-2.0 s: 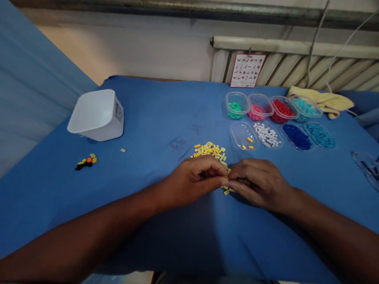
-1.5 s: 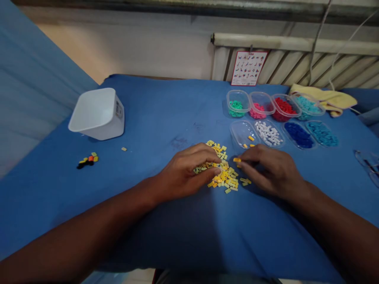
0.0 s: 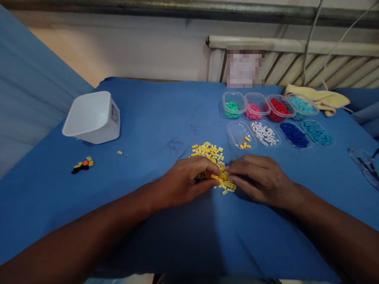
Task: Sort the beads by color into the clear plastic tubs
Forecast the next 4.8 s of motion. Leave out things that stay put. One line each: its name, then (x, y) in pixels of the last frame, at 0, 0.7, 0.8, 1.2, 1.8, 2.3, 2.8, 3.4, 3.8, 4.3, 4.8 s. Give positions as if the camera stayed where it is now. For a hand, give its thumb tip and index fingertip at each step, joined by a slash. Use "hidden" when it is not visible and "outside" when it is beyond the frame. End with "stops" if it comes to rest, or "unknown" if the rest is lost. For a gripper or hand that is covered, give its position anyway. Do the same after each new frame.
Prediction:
orange-yellow bead: (216, 178) (235, 141) stops
orange-yellow bead: hidden hidden hidden (224, 177) (246, 139) (247, 140) hidden hidden hidden hidden hidden
orange-yellow bead: hidden hidden hidden hidden hidden hidden hidden (233, 155) (242, 141) hidden hidden
left hand: (221, 184)/(220, 178) (222, 184)/(225, 179) (221, 183)/(226, 178) (225, 186)/(227, 180) (197, 151)/(201, 149) (197, 151)/(197, 153) (221, 181)/(227, 180) (211, 168)/(218, 159) (212, 177)/(218, 157) (221, 209)/(233, 183) (217, 195)/(207, 194)
right hand: (230, 178)/(226, 174) (246, 143)/(245, 140) (249, 142)/(246, 139) (227, 188)/(223, 183) (249, 148)/(246, 146) (252, 143)/(249, 141) (231, 178)/(225, 175) (240, 161)/(236, 160) (244, 153)/(239, 150) (245, 175)/(237, 169) (237, 175)/(231, 172)

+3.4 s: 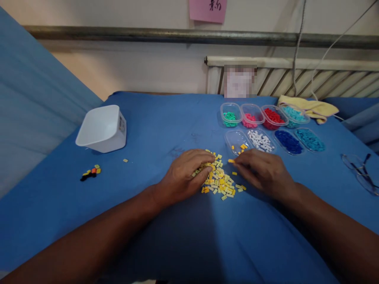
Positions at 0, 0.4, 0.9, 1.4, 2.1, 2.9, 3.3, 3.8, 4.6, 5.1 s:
pile of yellow beads: (219, 175) (219, 172) (213, 168) (213, 169) (210, 171) stops
orange-yellow bead: (231, 161) (239, 148) hidden hidden hidden hidden hidden hidden hidden hidden
left hand: (211, 173)/(217, 164) (212, 182)/(218, 163) (221, 213)/(232, 188) (216, 198)/(207, 198) (221, 194)/(210, 192) (219, 193)/(210, 190) (219, 191)/(210, 190) (205, 165)/(210, 161) (204, 169)/(210, 167) (200, 168)/(207, 168)
right hand: (237, 166)/(234, 165) (241, 159)/(237, 156) (243, 179)/(235, 175) (235, 179)/(230, 176) (226, 177)/(222, 176) (229, 178)/(223, 178) (231, 180)/(225, 182) (229, 182)/(226, 185) (242, 156)/(240, 154) (252, 148)/(250, 145)

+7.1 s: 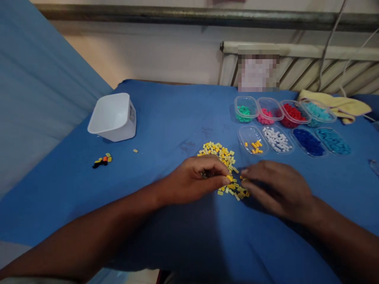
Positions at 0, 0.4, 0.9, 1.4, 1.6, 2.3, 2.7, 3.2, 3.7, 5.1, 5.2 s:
orange-yellow bead: (230, 178) (233, 180) (238, 170) (247, 157) (256, 143) hidden hidden hidden hidden hidden hidden
left hand: (231, 184)/(229, 184) (235, 184)/(238, 188) (235, 186)/(244, 179) (232, 180)/(239, 170) (228, 176)/(237, 172) (207, 145)/(211, 142) (210, 152)/(216, 149) (222, 176)/(224, 174) (221, 170)/(221, 170) (216, 179)/(227, 180) (215, 181)/(228, 182)
right hand: (243, 185)/(241, 178) (237, 188)/(233, 182) (239, 177)/(240, 178) (248, 161)/(247, 163) (260, 144)/(259, 142) (271, 137)/(270, 132) (243, 162)/(236, 161) (249, 177)/(243, 178) (243, 178)/(241, 181) (226, 176)/(223, 178) (228, 178)/(225, 179)

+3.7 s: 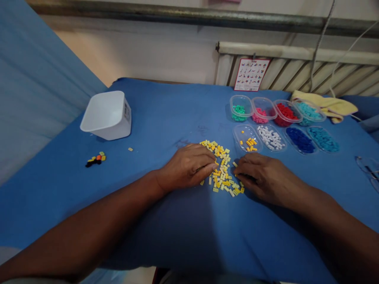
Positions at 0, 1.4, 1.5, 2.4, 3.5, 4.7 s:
left hand: (217, 168)/(217, 167) (212, 177)/(223, 178) (211, 179)/(224, 180) (215, 175)/(216, 175) (210, 153)/(213, 151) (214, 171)/(217, 171)
right hand: (238, 175)/(236, 179) (222, 174)/(219, 176) (224, 175)/(221, 177) (226, 177)/(221, 177) (256, 139)/(252, 133) (236, 174)/(231, 173)

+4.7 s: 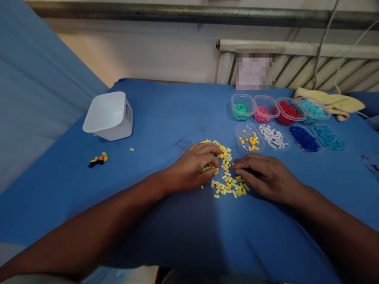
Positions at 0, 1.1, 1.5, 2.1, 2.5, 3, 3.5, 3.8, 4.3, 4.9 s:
orange-yellow bead: hidden hidden hidden hidden hidden hidden hidden hidden (226, 179) (248, 141)
left hand: (215, 170)/(218, 171) (205, 162)/(214, 165) (207, 166)/(216, 168) (207, 169)/(211, 171) (226, 175)/(227, 175) (202, 149)/(204, 151) (207, 168)/(213, 167) (208, 170)/(209, 173) (224, 177)/(225, 177) (204, 171)/(205, 173)
right hand: (237, 174)/(232, 172) (260, 140)/(259, 138) (243, 161)/(237, 162) (241, 165)/(237, 165) (232, 182)/(230, 177) (252, 151)/(251, 149) (247, 154)/(244, 151) (243, 162)/(238, 160) (229, 187)/(227, 183) (250, 148)/(249, 144)

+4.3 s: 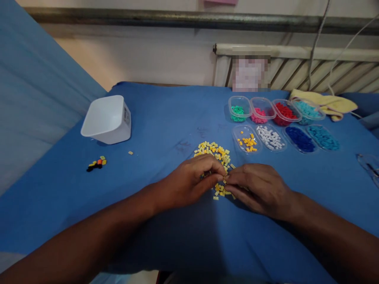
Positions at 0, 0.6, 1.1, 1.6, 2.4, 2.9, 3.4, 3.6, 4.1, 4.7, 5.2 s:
orange-yellow bead: (225, 181) (247, 143) hidden hidden hidden hidden hidden hidden hidden hidden hidden
left hand: (224, 179)/(224, 179) (203, 173)/(205, 175) (204, 176)/(208, 180) (197, 181)/(201, 186) (201, 174)/(204, 177) (199, 181)/(200, 188) (197, 187)/(199, 190) (197, 187)/(197, 191) (205, 169)/(203, 172) (232, 196)/(224, 190) (193, 154)/(196, 155)
right hand: (229, 189)/(227, 185) (249, 149)/(247, 146) (242, 165)/(237, 162) (228, 194)/(221, 194) (242, 174)/(236, 171) (240, 168)/(235, 166) (240, 165)/(236, 165) (239, 165)/(235, 165) (232, 181)/(230, 175) (229, 195)/(225, 192) (255, 140)/(252, 136)

